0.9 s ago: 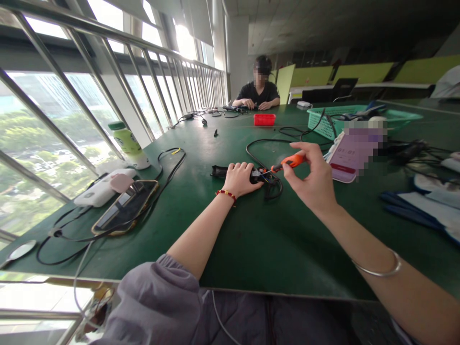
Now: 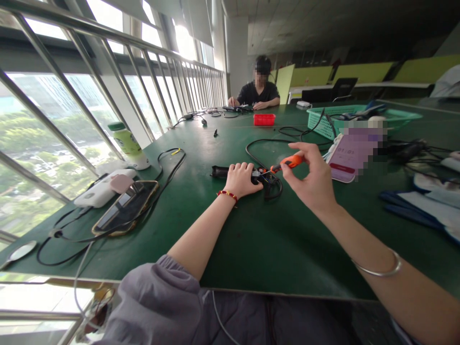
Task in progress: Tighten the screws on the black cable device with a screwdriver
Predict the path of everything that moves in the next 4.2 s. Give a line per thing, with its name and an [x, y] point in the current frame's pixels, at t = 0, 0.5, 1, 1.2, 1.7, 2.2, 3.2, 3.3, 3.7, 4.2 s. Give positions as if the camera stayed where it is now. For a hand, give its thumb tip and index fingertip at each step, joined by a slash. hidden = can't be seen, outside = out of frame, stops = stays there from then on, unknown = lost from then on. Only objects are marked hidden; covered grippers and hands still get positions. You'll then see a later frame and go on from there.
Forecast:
right hand: [283, 167]/[287, 149] [280, 167]/[282, 161] [280, 165]/[282, 160] [282, 167]/[286, 148] [284, 166]/[287, 147] [296, 158]/[292, 142] [292, 163]/[293, 147] [290, 163]/[290, 150] [290, 165]/[291, 149] [288, 164]/[287, 156]

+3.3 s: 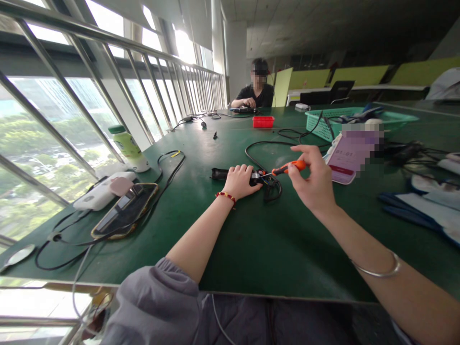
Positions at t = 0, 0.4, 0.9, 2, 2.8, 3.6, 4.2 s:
left hand: [261, 184]/[253, 172] [261, 184]/[253, 172] [261, 184]/[253, 172] [261, 184]/[252, 172] [261, 184]/[253, 172] [261, 183]/[249, 159] [258, 192]/[250, 170]

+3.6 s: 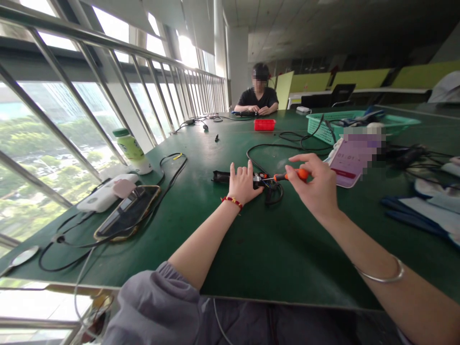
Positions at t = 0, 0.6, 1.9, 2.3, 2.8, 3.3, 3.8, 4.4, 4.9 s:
orange and black screwdriver: [287, 176] [288, 172] [292, 171] [293, 178] [293, 176] [293, 179] [292, 184] stops
left hand: [263, 186]/[250, 161] [260, 195]/[252, 173] [253, 197]/[252, 176] stops
right hand: [287, 169]/[290, 161] [291, 169]/[292, 157] [301, 171]/[301, 156] [301, 180]/[300, 166] [301, 179]/[302, 167] [300, 180]/[301, 168] [295, 182]/[295, 178] [293, 186]/[294, 175] [292, 188]/[293, 175]

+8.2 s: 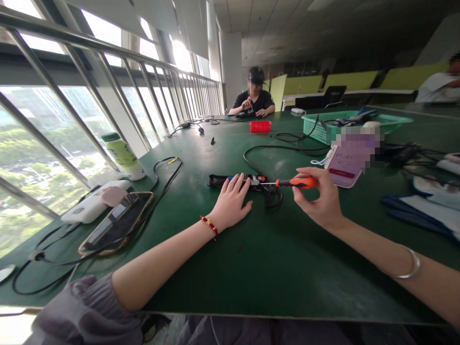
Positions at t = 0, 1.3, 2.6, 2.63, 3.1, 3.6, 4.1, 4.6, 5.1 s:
orange and black screwdriver: [290, 183] [290, 188] [286, 189] [286, 189] [285, 194] [285, 197] stops
left hand: [252, 202]/[251, 180] [252, 202]/[255, 179] [248, 198]/[253, 182] [248, 198]/[253, 182] [250, 200]/[253, 183] [251, 201]/[256, 189] stops
right hand: [293, 189]/[298, 173] [291, 191]/[293, 177] [288, 196]/[290, 177] [288, 196]/[290, 177] [285, 198]/[284, 196] [283, 202]/[281, 200] stops

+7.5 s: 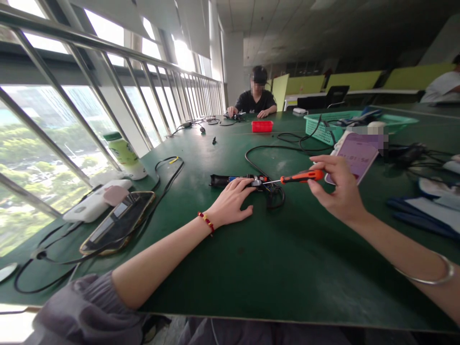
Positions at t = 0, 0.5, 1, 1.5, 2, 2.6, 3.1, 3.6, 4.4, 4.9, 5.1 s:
left hand: [253, 207]/[258, 188] [254, 207]/[259, 189] [254, 207]/[258, 190] [254, 206]/[258, 189] [254, 206]/[258, 189] [254, 207]/[258, 188] [254, 208]/[259, 189] [254, 205]/[258, 189] [247, 193]/[259, 171] [245, 194]/[250, 168] [245, 195]/[250, 168]
right hand: [309, 180]/[309, 170] [306, 180]/[304, 174] [303, 180]/[302, 173] [307, 181]/[308, 171] [307, 179]/[307, 171] [305, 182]/[306, 164] [303, 182]/[304, 166] [303, 183]/[303, 167] [313, 170]/[303, 174] [305, 182]/[302, 170] [303, 181]/[301, 172]

